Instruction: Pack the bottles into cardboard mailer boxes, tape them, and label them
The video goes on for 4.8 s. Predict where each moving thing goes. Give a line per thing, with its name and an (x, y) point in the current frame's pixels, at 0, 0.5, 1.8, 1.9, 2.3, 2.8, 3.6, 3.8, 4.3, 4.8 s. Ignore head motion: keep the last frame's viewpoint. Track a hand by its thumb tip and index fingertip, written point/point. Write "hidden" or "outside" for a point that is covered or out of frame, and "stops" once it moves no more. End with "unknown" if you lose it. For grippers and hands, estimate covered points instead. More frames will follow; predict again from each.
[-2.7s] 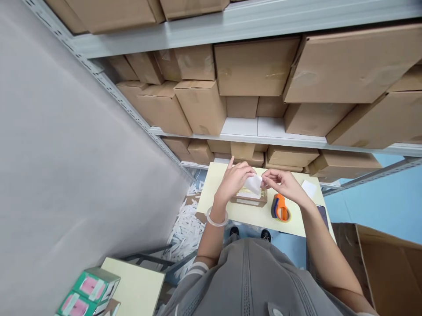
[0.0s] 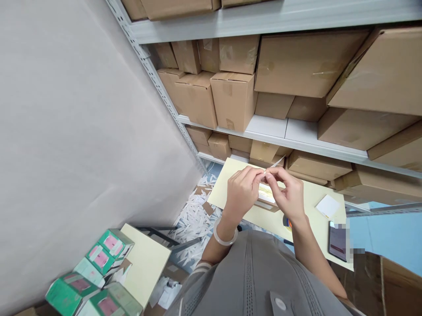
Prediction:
white shipping label: (275, 165) (274, 165) (270, 164) (269, 163) (254, 168) (251, 169) (249, 166) (238, 166) (225, 167) (245, 170)
white label backing paper: hidden hidden hidden hidden hidden hidden (228, 172) (207, 173) (185, 186) hidden
left hand: (262, 175)/(266, 176) (253, 168)/(255, 170) (266, 176)/(266, 178) (267, 177)/(267, 179) (270, 176)/(267, 179) (269, 174)/(268, 177) (217, 170)/(214, 174) (193, 176)/(191, 179) (179, 179)/(181, 179) (236, 164)/(237, 161)
right hand: (268, 176)/(264, 178) (272, 172)/(268, 172) (273, 177)/(268, 174) (273, 178)/(268, 174) (273, 179)/(267, 177) (269, 179)/(267, 176) (264, 158)/(264, 160) (254, 159)/(255, 160) (233, 159)/(234, 159) (256, 162)/(255, 162)

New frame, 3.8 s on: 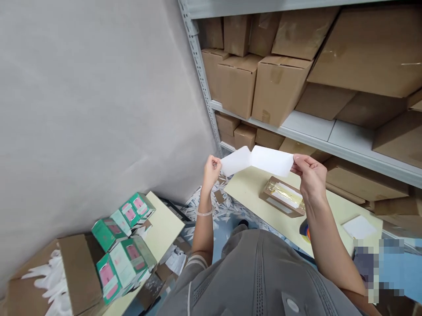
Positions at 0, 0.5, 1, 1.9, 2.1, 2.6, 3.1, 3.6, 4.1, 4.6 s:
white shipping label: (272, 161) (258, 159) (280, 166) (318, 170) (309, 165) (285, 160) (295, 177) (301, 184) (287, 194) (287, 195)
white label backing paper: (235, 162) (211, 170) hidden hidden hidden hidden hidden hidden hidden hidden
left hand: (221, 161)/(219, 164) (208, 162)/(208, 162) (271, 158)/(270, 155) (308, 161)/(292, 164) (297, 159)/(288, 160) (258, 154)/(269, 159) (285, 175)/(290, 173) (287, 183)/(292, 179) (277, 192)/(283, 187) (275, 193)/(279, 188)
right hand: (294, 156)/(294, 158) (270, 152)/(269, 152) (299, 159)/(295, 160) (355, 174)/(345, 179) (343, 172)/(331, 175) (307, 178)/(306, 163) (315, 184)/(316, 180) (319, 193)/(330, 193) (304, 201)/(307, 198) (301, 202)/(303, 200)

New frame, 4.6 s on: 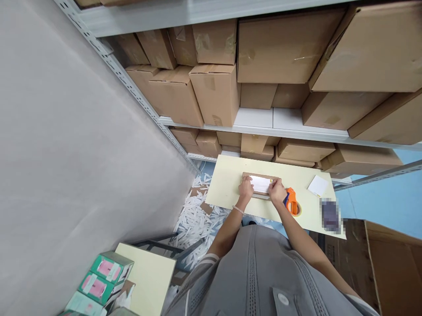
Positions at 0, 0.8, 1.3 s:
left hand: (251, 186)/(253, 181) (259, 184)/(261, 173) (259, 186)/(257, 175)
right hand: (273, 186)/(274, 183) (255, 182)/(256, 172) (264, 188)/(268, 179)

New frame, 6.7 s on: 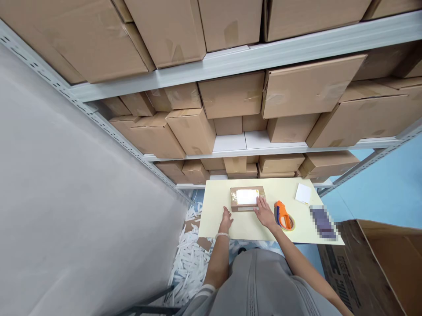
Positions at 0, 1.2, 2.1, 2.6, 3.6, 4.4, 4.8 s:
white shipping label: (247, 197) hidden (280, 192) outside outside hidden hidden
taped cardboard mailer box: (247, 198) (247, 198) (284, 209) outside (386, 272) (386, 272) hidden
left hand: (224, 206)/(229, 207) (219, 205)/(222, 207) (279, 203)/(272, 193) outside (386, 218)/(369, 204) (247, 302)/(238, 278) outside
right hand: (252, 208)/(254, 199) (261, 199)/(255, 199) (314, 221)/(305, 220) outside outside (360, 242)/(353, 236) (296, 259)/(285, 244)

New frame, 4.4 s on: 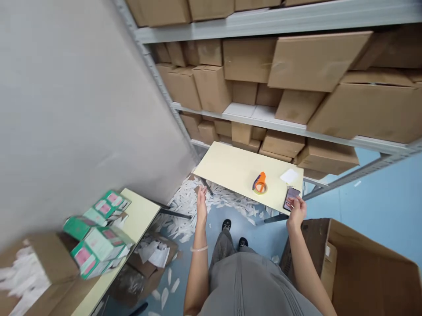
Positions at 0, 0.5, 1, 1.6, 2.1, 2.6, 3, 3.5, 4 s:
green and white bottle carton: (100, 243) (100, 243) (100, 243) (100, 243) (100, 243) (108, 235) (112, 212) (192, 172) (229, 176)
left hand: (201, 191)/(202, 185) (144, 217)/(149, 208) (38, 294)/(54, 274) (55, 296)/(70, 281) (91, 258)/(98, 253) (105, 246)/(102, 243) (109, 225)/(102, 220) (184, 179)/(187, 175) (226, 169)/(228, 174)
right hand: (296, 200)/(296, 198) (242, 189)/(243, 185) (154, 200)/(160, 194) (114, 218)/(122, 215) (96, 255)/(110, 246) (108, 242)/(110, 243) (109, 221)/(115, 217) (191, 180)/(194, 180) (230, 173)/(229, 178)

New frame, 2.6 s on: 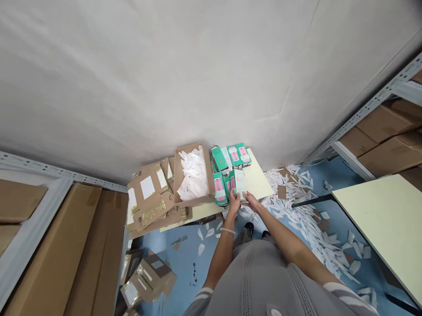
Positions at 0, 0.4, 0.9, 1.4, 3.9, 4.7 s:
green and white bottle carton: (238, 183) (260, 173) (398, 218) outside outside outside
left hand: (239, 193)/(234, 187) (261, 187)/(254, 176) (398, 228)/(381, 213) outside outside outside
right hand: (241, 192)/(239, 192) (265, 185)/(261, 181) (405, 235)/(387, 228) outside outside outside

